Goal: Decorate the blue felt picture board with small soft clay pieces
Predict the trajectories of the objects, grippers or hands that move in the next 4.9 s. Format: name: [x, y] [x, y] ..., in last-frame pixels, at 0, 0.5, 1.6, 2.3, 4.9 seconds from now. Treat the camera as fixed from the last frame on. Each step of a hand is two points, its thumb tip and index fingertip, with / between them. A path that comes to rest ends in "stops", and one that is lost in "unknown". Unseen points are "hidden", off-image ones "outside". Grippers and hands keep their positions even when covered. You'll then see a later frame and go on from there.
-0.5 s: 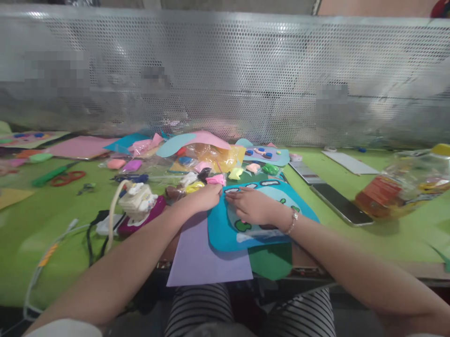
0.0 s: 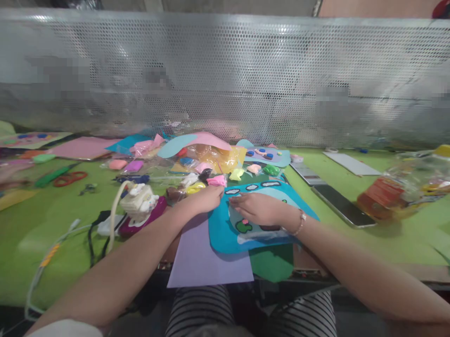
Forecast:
left hand: [216, 198]/[221, 201] [216, 198]/[221, 201] [216, 198]/[221, 200] [221, 197]/[220, 195] [215, 180]/[216, 178]
right hand: [233, 211]/[227, 211] [232, 214]/[225, 212] [240, 204]/[231, 194] [239, 212]/[234, 206] unknown

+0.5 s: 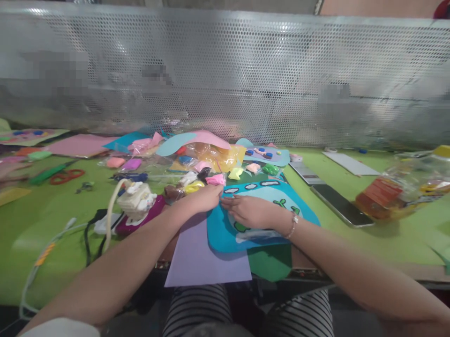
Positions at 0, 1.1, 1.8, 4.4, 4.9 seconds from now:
left hand: [215, 198]/[221, 200] [216, 197]/[221, 200] [221, 197]/[220, 194] [215, 179]/[216, 177] [209, 179]/[212, 175]
right hand: [232, 214]/[224, 211] [240, 203]/[230, 193] [239, 212]/[234, 206] unknown

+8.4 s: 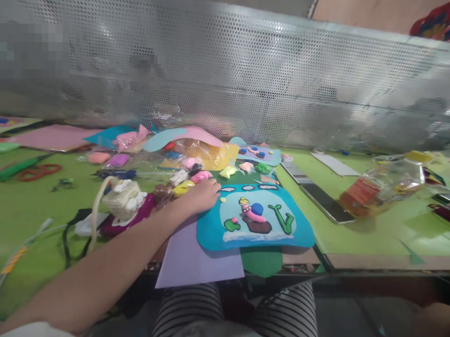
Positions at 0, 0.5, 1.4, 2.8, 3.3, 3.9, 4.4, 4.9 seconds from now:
thin pink sculpting tool: hidden [330, 137] [309, 177] [239, 188] stops
left hand: [219, 193]/[218, 196] [216, 193]/[219, 195] [217, 193]/[220, 194] [229, 197]/[221, 191] [230, 199]/[222, 200] [217, 199]/[229, 196] [216, 201]/[223, 202] [215, 209]/[226, 197]

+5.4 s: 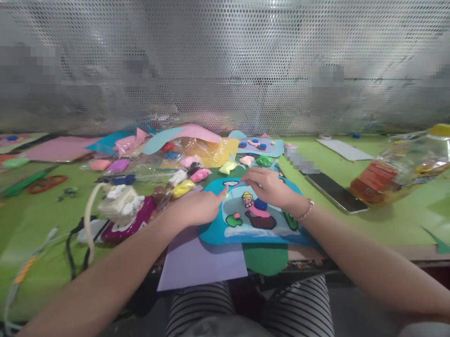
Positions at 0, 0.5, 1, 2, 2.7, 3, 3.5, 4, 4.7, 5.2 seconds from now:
left hand: [214, 205]/[228, 188] [216, 203]/[229, 193] [227, 189]/[226, 190] [222, 192]/[222, 195] [224, 194]/[225, 193] stops
right hand: [250, 180]/[241, 184] [250, 179]/[240, 181] [241, 180]/[240, 178] [240, 183]/[234, 186] [239, 184]/[234, 187] [239, 184]/[234, 187] [239, 184]/[234, 186] [243, 183]/[237, 185] stops

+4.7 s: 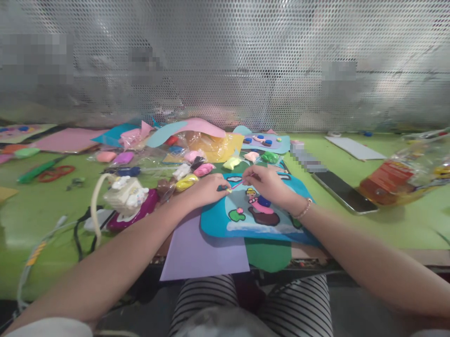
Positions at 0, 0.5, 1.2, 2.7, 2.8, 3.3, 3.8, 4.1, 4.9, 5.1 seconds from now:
thin pink sculpting tool: [239, 183] [240, 183] [247, 176] hidden [244, 179] [243, 178] [245, 176] [245, 176] [243, 179] [243, 179]
left hand: [229, 191]/[232, 190] [229, 191]/[232, 190] [228, 176]/[235, 174] [227, 220]/[249, 230] [234, 177]/[238, 174] [236, 199]/[223, 187] [227, 180]/[221, 171] [230, 183]/[232, 182] [231, 185]/[233, 180] [232, 185]/[234, 179]
right hand: [248, 178]/[244, 179] [248, 180]/[245, 181] [257, 167]/[253, 162] [254, 174]/[251, 173] [253, 175]/[249, 174] [254, 173]/[249, 172] [253, 171]/[252, 168] [254, 171]/[254, 163] [252, 176]/[244, 175] [252, 175]/[243, 174]

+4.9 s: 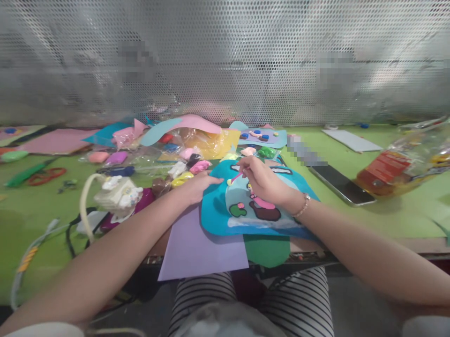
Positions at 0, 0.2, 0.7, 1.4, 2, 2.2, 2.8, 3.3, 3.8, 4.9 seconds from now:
blue felt picture board: [259, 200] [260, 200] [260, 201] [260, 201] [259, 201] [260, 200] [256, 194] [256, 190] stops
right hand: [248, 172]/[239, 171] [248, 171]/[239, 170] [247, 170]/[239, 170] [248, 171]/[240, 172] [245, 173]/[238, 174] [244, 173]/[236, 175] [252, 165]/[247, 164] [245, 168]/[242, 167] stops

